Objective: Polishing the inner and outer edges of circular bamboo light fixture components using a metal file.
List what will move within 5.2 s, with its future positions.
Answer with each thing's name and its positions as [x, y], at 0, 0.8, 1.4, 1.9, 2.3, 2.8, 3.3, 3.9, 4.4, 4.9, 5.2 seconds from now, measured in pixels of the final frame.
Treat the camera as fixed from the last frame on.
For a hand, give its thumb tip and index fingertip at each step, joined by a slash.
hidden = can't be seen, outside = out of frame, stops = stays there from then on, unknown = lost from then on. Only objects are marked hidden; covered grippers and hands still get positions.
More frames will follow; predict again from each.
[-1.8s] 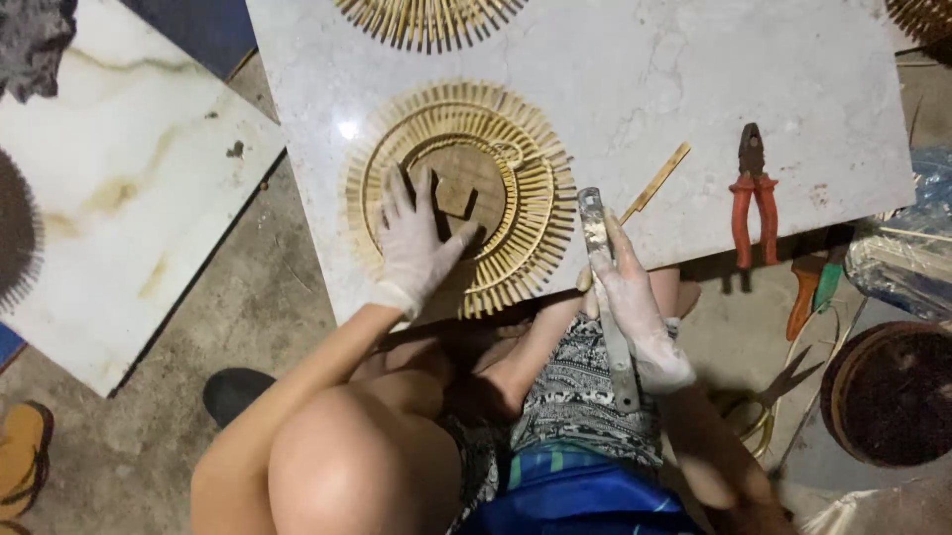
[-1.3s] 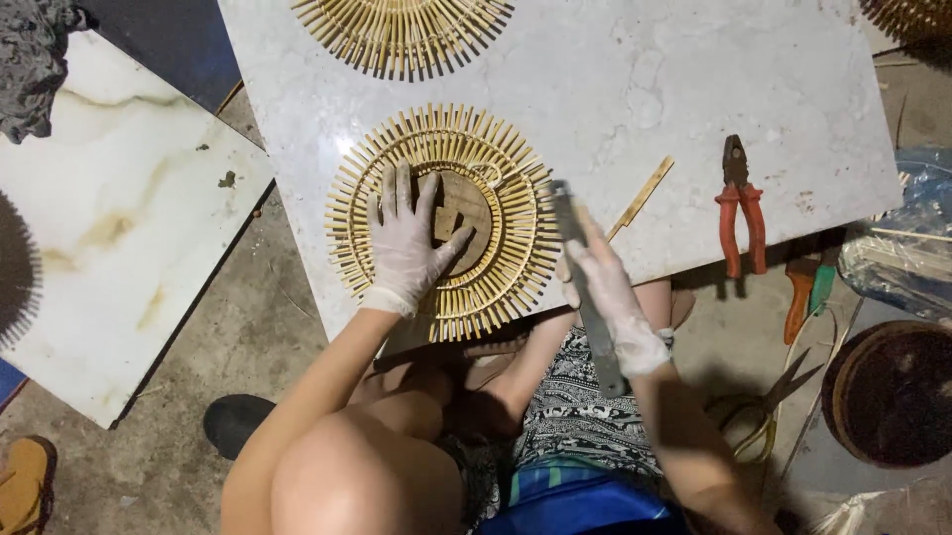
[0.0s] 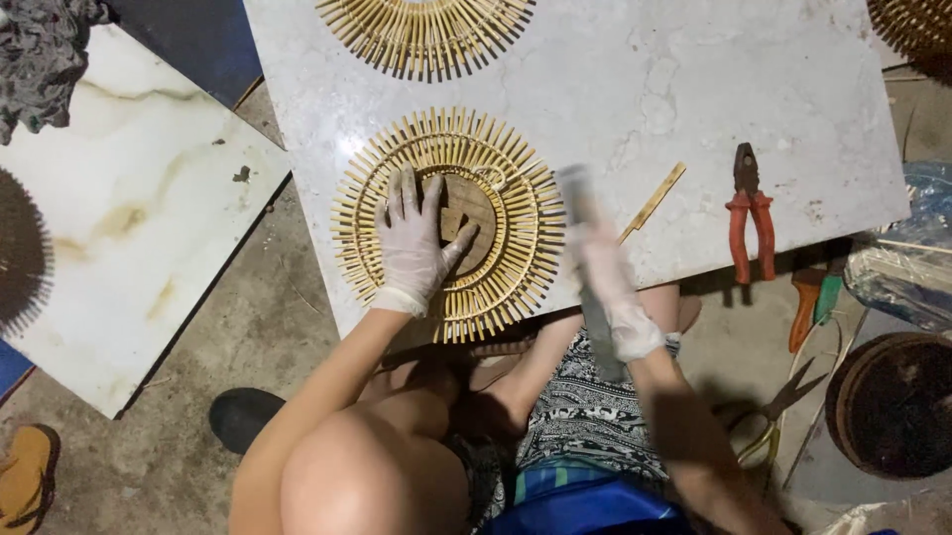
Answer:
spoked bamboo ring with wooden center disc: [449, 224] [452, 229] [496, 259] [506, 279] [503, 281] [503, 259] [495, 264] [497, 259] [498, 263] [499, 270] [499, 271]
flat gray metal file: [592, 273] [700, 204] [704, 211] stops
left hand: [473, 231]/[432, 178] [454, 251]/[454, 202] [464, 209]/[448, 200] [460, 189]/[444, 189] [457, 191]/[440, 190] [414, 245]/[394, 220] [409, 261]/[406, 228] [407, 266]/[399, 233] [407, 238]/[394, 218] [445, 203]/[421, 214] [435, 202]/[416, 214]
right hand: [593, 226]/[607, 186] [684, 184]/[724, 140] [626, 166]/[632, 154] [472, 182]/[482, 171] [470, 184]/[477, 171] [529, 174]/[532, 167] [489, 175]/[495, 166] [538, 160]/[547, 144] [532, 166]/[538, 149] [457, 191]/[485, 172] [456, 190]/[482, 170]

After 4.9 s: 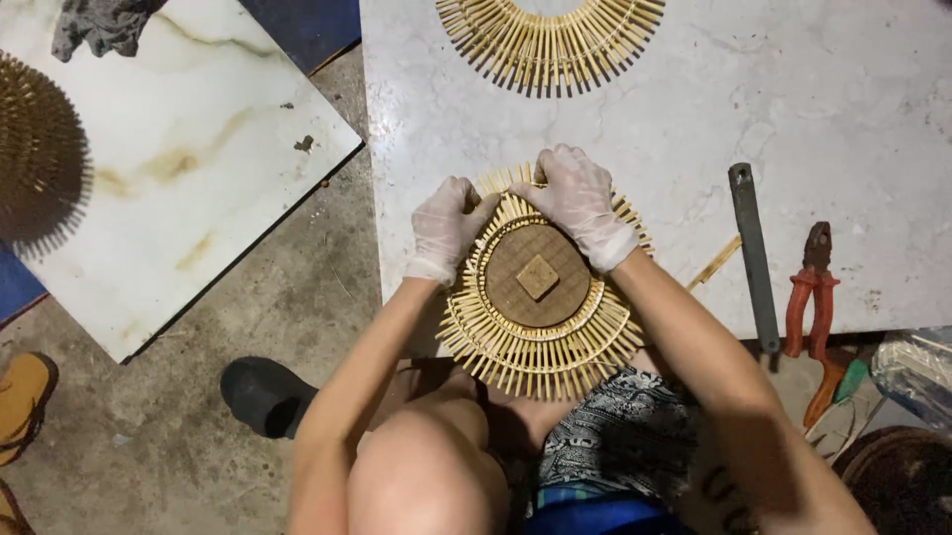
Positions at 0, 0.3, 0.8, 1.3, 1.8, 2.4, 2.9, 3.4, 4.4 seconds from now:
spoked bamboo ring with wooden center disc: [540, 278] [540, 278] [521, 253] [501, 242] [485, 252] [484, 250] [483, 249] [483, 251] [492, 252]
flat gray metal file: [754, 257] [754, 257] [741, 239] [772, 265] [629, 320] [627, 314] [643, 307] [646, 294] [753, 254]
left hand: [500, 200]/[472, 207] [492, 197]/[469, 206] [539, 271]/[519, 212] [499, 273]/[521, 217] [515, 266]/[490, 193] [512, 265]/[486, 192] [511, 265]/[483, 193] [510, 265]/[484, 194] [485, 282]/[484, 206]
right hand: [514, 191]/[546, 177] [513, 190]/[542, 174] [718, 228]/[743, 218] [762, 240]/[748, 242] [618, 293]/[620, 250] [603, 301]/[613, 248] [616, 284]/[631, 241] [612, 280]/[625, 232] [729, 252]/[770, 216]

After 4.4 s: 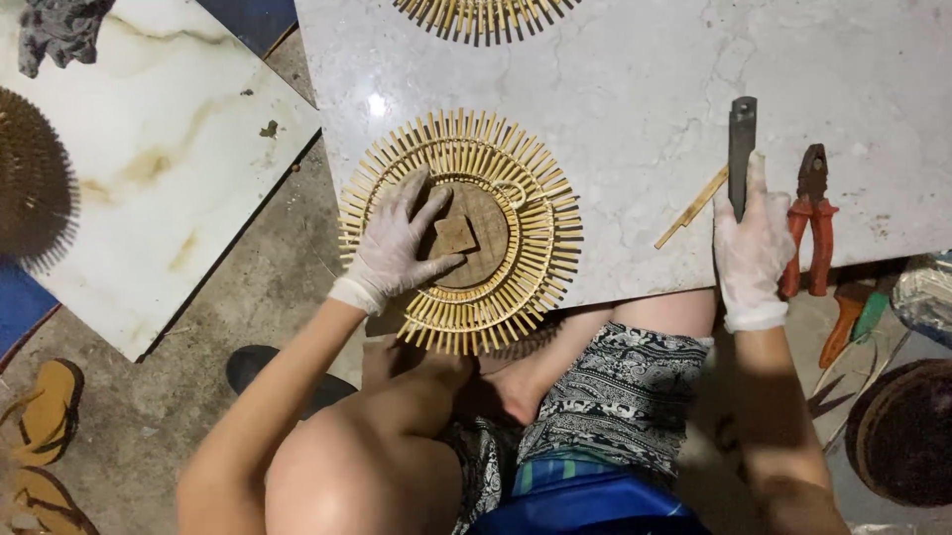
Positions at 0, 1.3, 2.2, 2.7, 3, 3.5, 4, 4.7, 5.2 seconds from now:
spoked bamboo ring with wooden center disc: [460, 232] [512, 215] [499, 216] [488, 207] [474, 208] [471, 213] [464, 221] stops
flat gray metal file: [739, 201] [728, 195] [728, 195] [725, 193] [724, 243] [619, 307] [617, 328] [618, 292] [619, 304]
left hand: [458, 263]/[444, 185] [445, 144]/[421, 156] [392, 228]/[382, 205] [497, 234]/[485, 182] [483, 245]/[479, 181] [485, 234]/[473, 184] [470, 249]/[469, 186] [471, 249]/[451, 197] [470, 253]/[466, 199]
right hand: [721, 202]/[762, 156] [457, 133]/[486, 114] [624, 154]/[621, 134] [719, 174]/[743, 152] [720, 207]/[700, 191] [609, 267]/[624, 220] [606, 288]/[615, 244] [608, 253]/[615, 202] [606, 264]/[610, 220]

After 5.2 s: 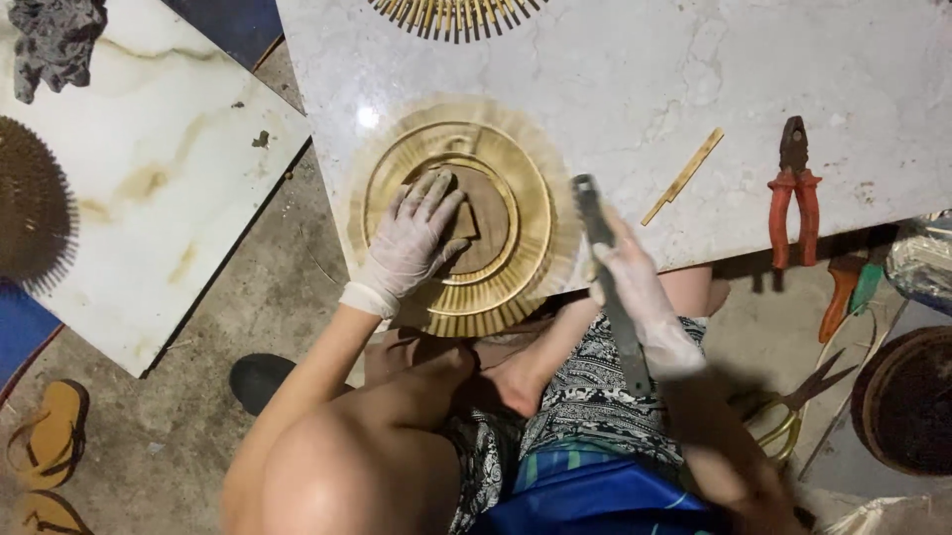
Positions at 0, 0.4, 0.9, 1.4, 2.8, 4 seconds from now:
flat gray metal file: [611, 285] [608, 297] [607, 311] [611, 291] [628, 288] [626, 296]
left hand: [465, 243]/[457, 190] [486, 243]/[451, 193] [464, 238]/[460, 187] [469, 227]/[450, 180] [474, 240]/[443, 175] [472, 237]/[462, 187]
right hand: [598, 248]/[602, 205] [594, 262]/[595, 215] [588, 276]/[590, 231] [591, 256]/[590, 209] [620, 248]/[632, 203] [616, 259]/[625, 212]

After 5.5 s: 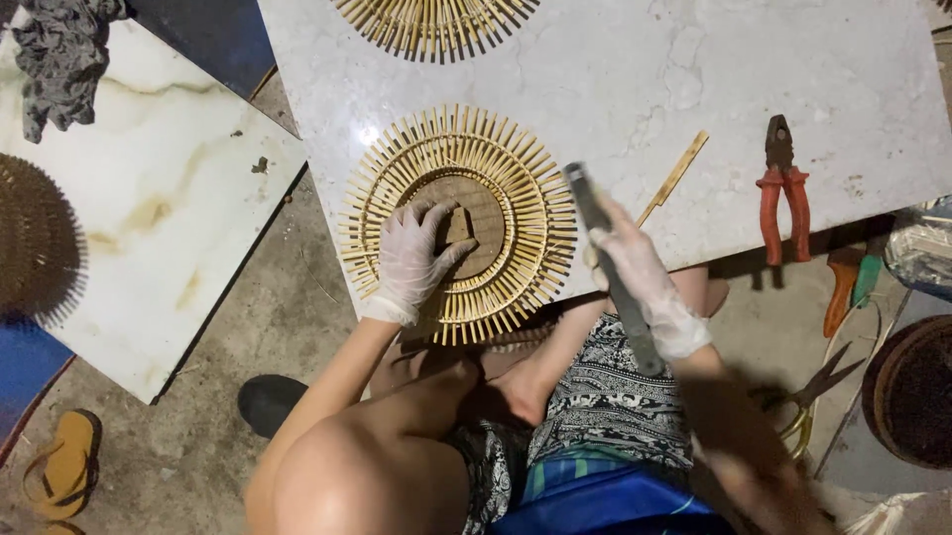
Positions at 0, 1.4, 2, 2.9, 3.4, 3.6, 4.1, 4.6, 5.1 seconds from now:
spoked bamboo ring with wooden center disc: [458, 224] [457, 224] [452, 212] [437, 210] [436, 213] [440, 209] [454, 217] stops
flat gray metal file: [613, 269] [602, 283] [592, 303] [567, 290] [583, 285] [705, 214] [739, 183] [610, 244] [619, 262]
notched bamboo stick: [672, 178] [672, 178] [672, 178] [672, 178] [672, 178] [672, 178] [672, 178] [568, 225] [543, 248]
left hand: [471, 246]/[450, 203] [478, 243]/[439, 197] [458, 235]/[433, 190] [463, 226]/[436, 179] [463, 227]/[435, 180] [467, 226]/[429, 172] [501, 219]/[494, 165] [553, 276]/[562, 258] [523, 265]/[525, 248]
right hand: [597, 234]/[595, 188] [589, 248]/[592, 201] [575, 269]/[577, 224] [551, 254]/[557, 207] [564, 250]/[561, 211] [680, 181]/[690, 183] [705, 151]/[726, 164] [579, 203]/[577, 205] [580, 251]/[577, 226]

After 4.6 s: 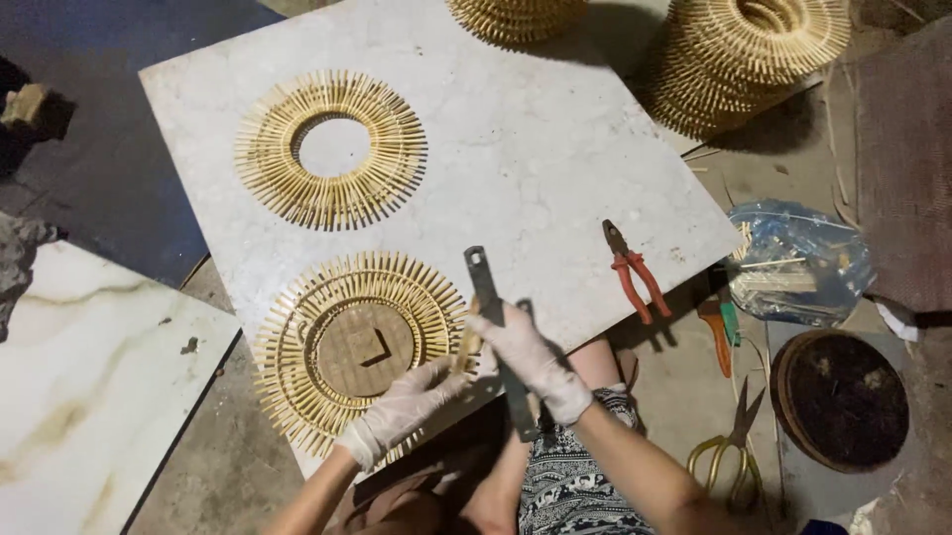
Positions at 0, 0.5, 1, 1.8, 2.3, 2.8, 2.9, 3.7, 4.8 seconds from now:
flat gray metal file: [501, 343] [515, 358] [516, 300] [509, 304] [507, 316] [524, 318] [521, 317] [516, 333] [511, 389]
notched bamboo stick: [467, 339] [454, 365] [461, 304] [449, 307] [454, 321] [464, 322] [464, 319] [460, 330] [474, 327]
left hand: [464, 382]/[470, 368] [438, 382]/[438, 368] [386, 373]/[354, 320] [384, 362]/[349, 330] [386, 357]/[347, 330] [390, 365]/[349, 322] [387, 369]/[350, 326] [382, 369]/[350, 332] [393, 364]/[346, 344]
right hand: [467, 318]/[467, 321] [482, 357]/[475, 338] [485, 292]/[484, 286] [480, 299]/[478, 293] [485, 314]/[482, 307] [499, 313]/[496, 308] [497, 316]/[494, 310] [494, 330]/[490, 318] [481, 347]/[480, 367]

